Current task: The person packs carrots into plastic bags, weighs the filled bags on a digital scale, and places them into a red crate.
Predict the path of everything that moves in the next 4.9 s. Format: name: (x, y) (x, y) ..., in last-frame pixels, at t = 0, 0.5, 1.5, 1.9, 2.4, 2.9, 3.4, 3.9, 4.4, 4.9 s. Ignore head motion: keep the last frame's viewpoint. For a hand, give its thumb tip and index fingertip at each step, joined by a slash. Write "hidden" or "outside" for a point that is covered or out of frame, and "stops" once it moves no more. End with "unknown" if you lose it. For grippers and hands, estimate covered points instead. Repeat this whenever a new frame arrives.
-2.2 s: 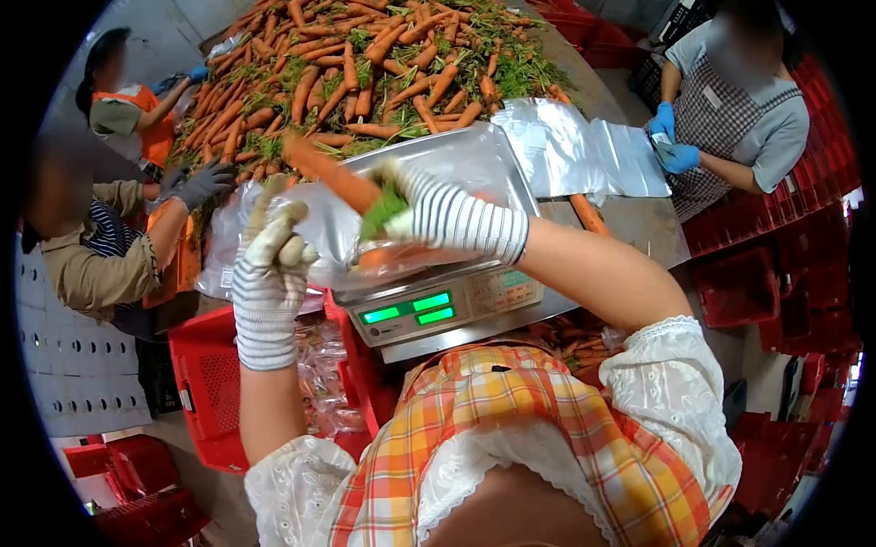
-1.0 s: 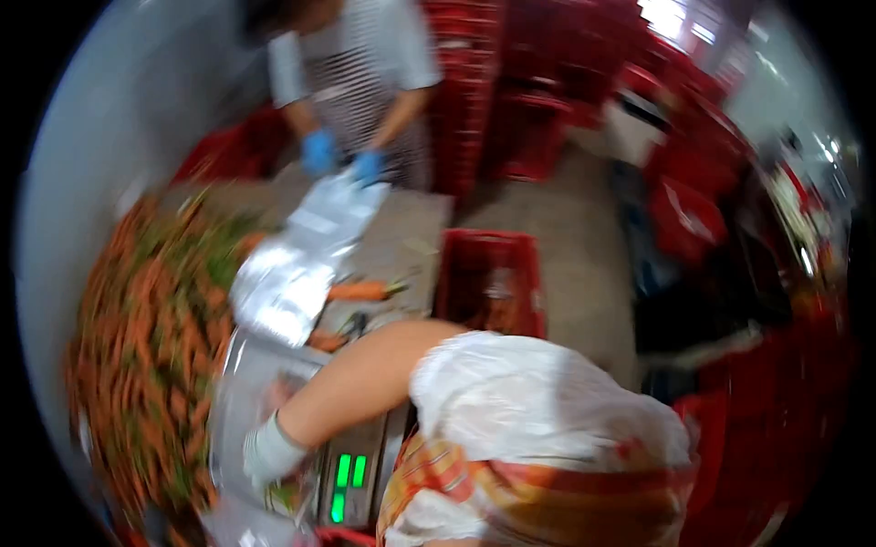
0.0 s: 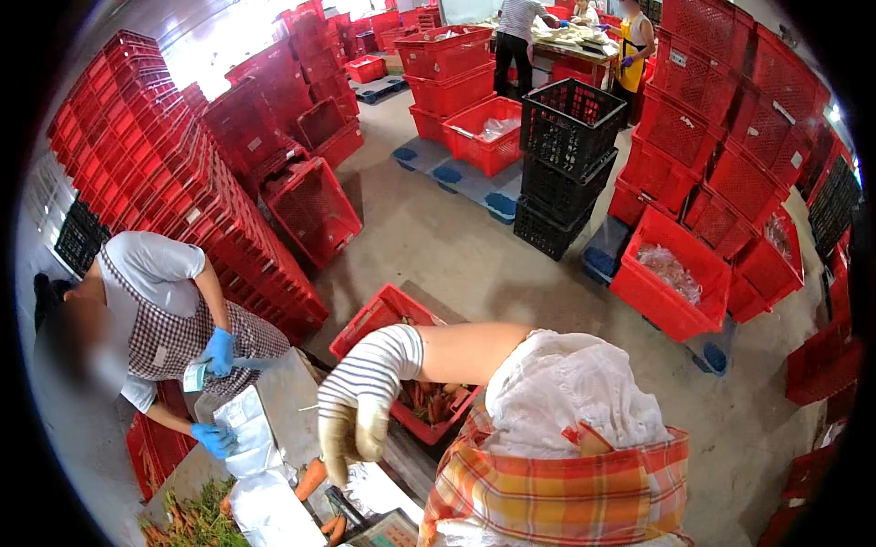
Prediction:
left hand: (305, 490)/(281, 470) (304, 478)/(285, 458) (302, 470)/(291, 454) (298, 474)/(290, 459) (299, 486)/(294, 473) (312, 508)/(307, 493) unknown
right hand: (378, 466)/(343, 480) (365, 476)/(340, 493) (359, 442)/(337, 453) (354, 444)/(335, 455) (349, 439)/(330, 451) (357, 453)/(344, 460) (329, 531)/(324, 534) outside outside outside

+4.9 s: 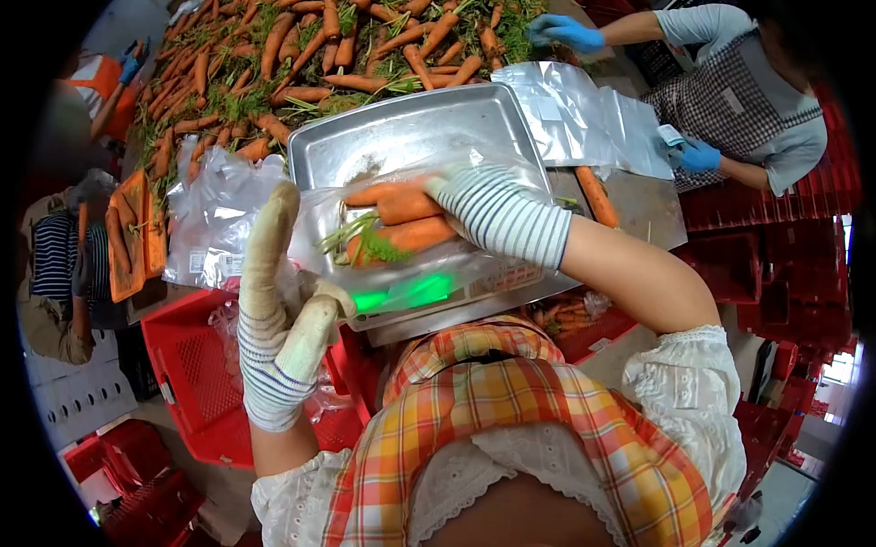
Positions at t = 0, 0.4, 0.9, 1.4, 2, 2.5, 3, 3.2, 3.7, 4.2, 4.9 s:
clear plastic bag: (397, 232) (390, 239) (434, 228) (454, 216) (425, 200) (421, 221) (425, 221) (425, 221) (194, 397) (242, 376) (251, 367)
carrot with leafy top: (408, 239) (413, 247) (435, 252) (464, 257) (420, 237) (414, 250) (434, 239) (434, 239) (213, 397) hidden hidden
left hand: (327, 302)/(263, 199) (191, 307)/(125, 229) (258, 301)/(270, 236) (363, 142)/(361, 57) (363, 179)/(368, 134) (395, 175)/(386, 118) (284, 155)/(267, 109) (422, 193)/(420, 94) (168, 427)/(144, 378) (256, 373)/(260, 365) (258, 351)/(265, 344)
right hand: (441, 217)/(430, 202) (491, 231)/(463, 199) (576, 208)/(560, 189) (457, 106)/(450, 82) (477, 146)/(466, 141) (441, 208)/(409, 176) (608, 165)/(600, 123) (604, 179)/(593, 149) (493, 158)/(471, 138) (331, 217)/(325, 197) (317, 225)/(313, 201)

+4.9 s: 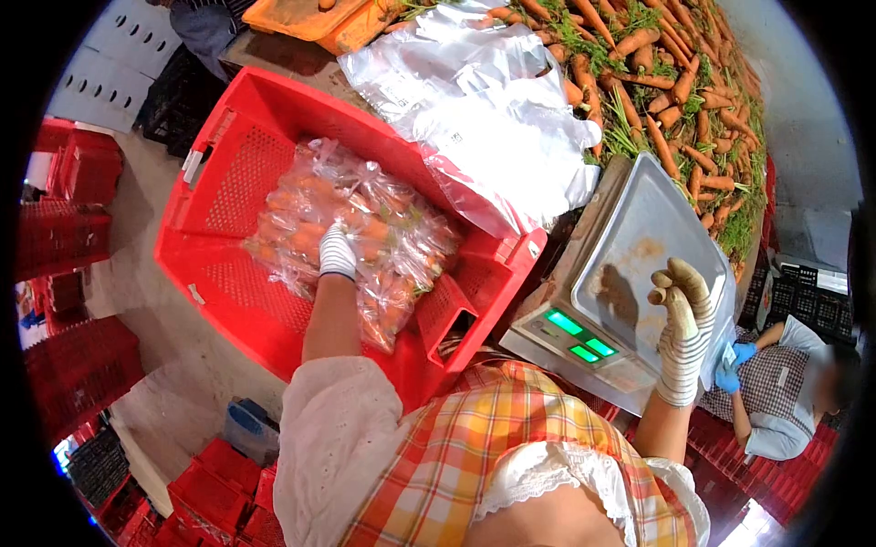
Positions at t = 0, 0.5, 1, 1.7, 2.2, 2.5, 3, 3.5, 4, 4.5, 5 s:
clear plastic bag: (322, 232) (365, 208) (365, 208) hidden hidden hidden hidden hidden hidden hidden hidden
clear plastic bag: (479, 130) (479, 130) (506, 133) (675, 282) (687, 290) (659, 266) (671, 255) (703, 244) (632, 278) (663, 293) (668, 288)
left hand: (337, 221)/(348, 221) (480, 196)/(470, 165) (512, 97)/(508, 104) (682, 162)/(645, 191) (714, 335)/(710, 325) (703, 344)/(701, 336) (653, 229)/(644, 208) (727, 288)/(727, 265) (754, 214)/(757, 173) (733, 226)/(717, 210) (725, 219)/(707, 210)
right hand: (676, 293)/(675, 265) (711, 316)/(710, 291) (730, 301)/(713, 275) (765, 315)/(752, 257) (757, 350)/(748, 340) (733, 327)/(717, 315) (768, 326)/(763, 328) (782, 342)/(783, 328) (675, 347)/(669, 319) (701, 188)/(710, 170) (710, 139)/(708, 116)

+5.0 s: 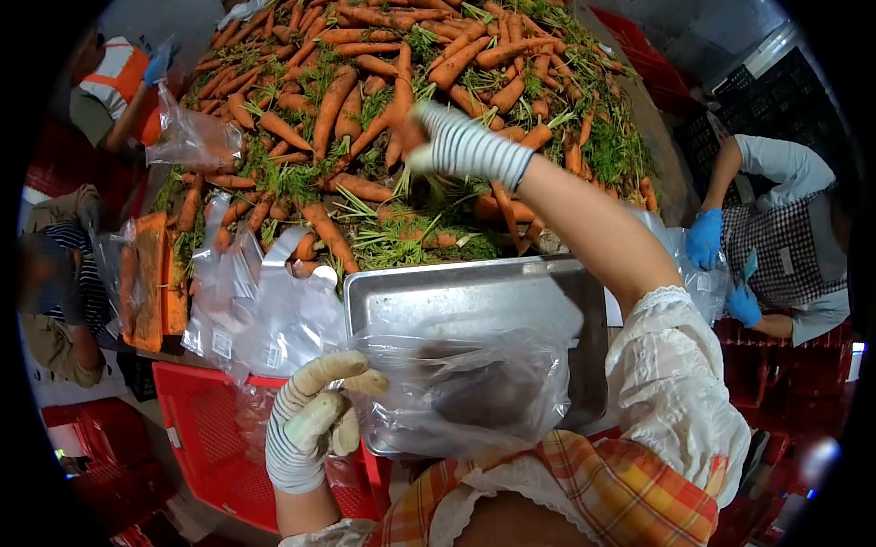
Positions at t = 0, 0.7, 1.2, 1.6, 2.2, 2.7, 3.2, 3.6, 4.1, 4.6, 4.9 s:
clear plastic bag: (458, 390) (479, 398) (534, 434) (547, 465) (457, 381) (520, 433) (500, 371) (505, 375) (538, 382) (526, 410) (512, 464)
pair of carrots with green stems: hidden hidden (648, 177) (599, 254) (606, 215) (496, 383) (506, 385) stops
pair of tapered carrots: hidden hidden hidden hidden hidden hidden hidden (502, 79) (527, 152) (611, 291) (471, 372)
left hand: (330, 397)/(353, 361) (351, 412)/(369, 371) (405, 436)/(417, 366) (522, 418)/(516, 385) (313, 277)/(330, 248) (387, 514)/(399, 406) (348, 407)/(359, 339) (358, 389)/(371, 329) (504, 291)/(490, 248) (440, 431)/(398, 327) (422, 528)/(386, 409)
right hand: (411, 167)/(410, 126) (558, 164)/(547, 143) (704, 171)/(671, 124) (647, 289)/(601, 225) (612, 241)/(601, 179) (471, 422)/(453, 394) (530, 191)/(518, 173) (518, 113)/(521, 92) (589, 134)/(537, 114) (650, 382)/(590, 296) (517, 393)/(500, 339)

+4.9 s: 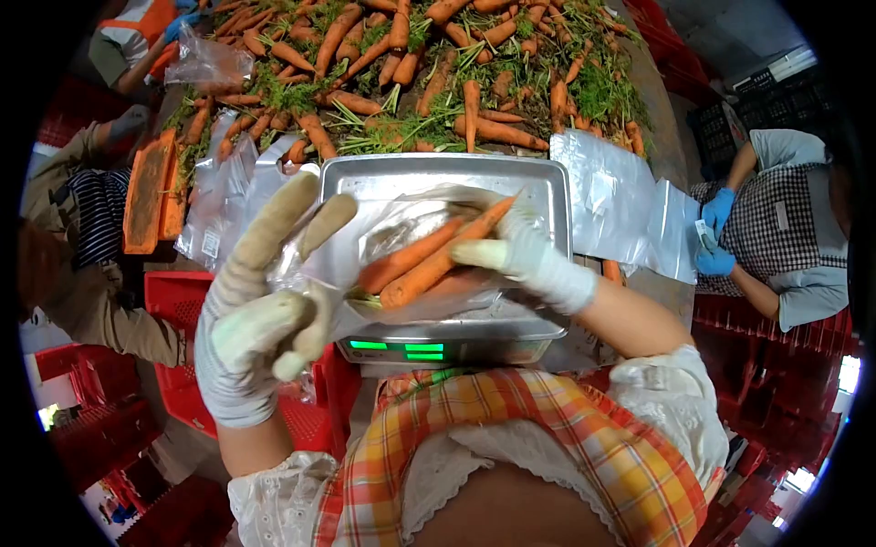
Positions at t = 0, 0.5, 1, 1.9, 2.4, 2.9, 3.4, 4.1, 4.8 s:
clear plastic bag: (418, 267) (445, 248) (435, 210) (428, 210) (462, 219) (450, 258) (399, 258) (422, 359) (433, 257)
pair of carrots with green stems: (455, 257) (455, 257) (455, 257) (455, 257) (455, 257) (455, 257) (443, 298) (416, 382) hidden
pair of tapered carrots: (431, 260) (432, 241) (457, 231) (457, 231) (457, 231) (457, 231) (445, 253) (416, 307) (419, 222)
pair of large trimmed carrots: hidden hidden outside (405, 16) (463, 38) (585, 79) (438, 238) (402, 438) (425, 294)
left hand: (299, 300)/(307, 188) (335, 271)/(319, 178) (324, 211)/(332, 157) (329, 192)/(336, 139) (333, 125)/(363, 123) (290, 272)/(321, 197) (148, 220)/(253, 170) (246, 326)/(173, 260) (330, 357)/(336, 337)
right hand: (459, 252)/(454, 212) (498, 233)/(502, 239) (514, 16)/outside (406, 25)/(402, 5) outside (629, 78)/(526, 25) (523, 262)/(495, 186) (590, 388)/(584, 272) (486, 273)/(468, 258)

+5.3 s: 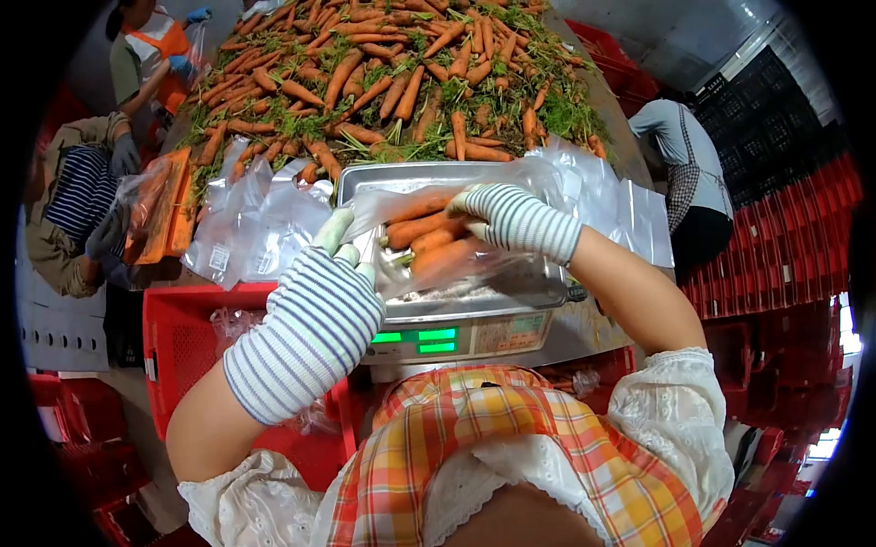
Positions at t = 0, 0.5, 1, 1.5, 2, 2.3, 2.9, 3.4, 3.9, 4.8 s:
clear plastic bag: (438, 235) (441, 251) (446, 246) (452, 245) (451, 254) (456, 257) (460, 267) (489, 253) (496, 242) (439, 279)
pair of tapered carrots: (418, 216) (447, 225) (441, 216) (444, 216) (452, 240) (452, 240) (452, 240) hidden hidden hidden
pair of large trimmed carrots: (441, 249) (464, 256) (466, 245) (452, 261) (464, 265) (581, 157) (593, 257) (594, 287) stops
left hand: (359, 303)/(359, 289) (359, 326)/(360, 318) (380, 315)/(379, 301) (386, 312)/(387, 303) (340, 276)/(351, 266) (324, 276)/(350, 256) (373, 259)/(392, 216) (446, 158)/(445, 120) (422, 177)/(441, 142) (444, 242)/(447, 221)
right hand: (466, 233)/(452, 216) (499, 238)/(496, 224) (518, 214)/(509, 203) (495, 239)/(489, 216) (478, 251)/(467, 218) (599, 167)/(576, 154) (563, 256)/(581, 226) (568, 194)/(534, 172) (533, 204)/(512, 197) (506, 277)/(499, 274)

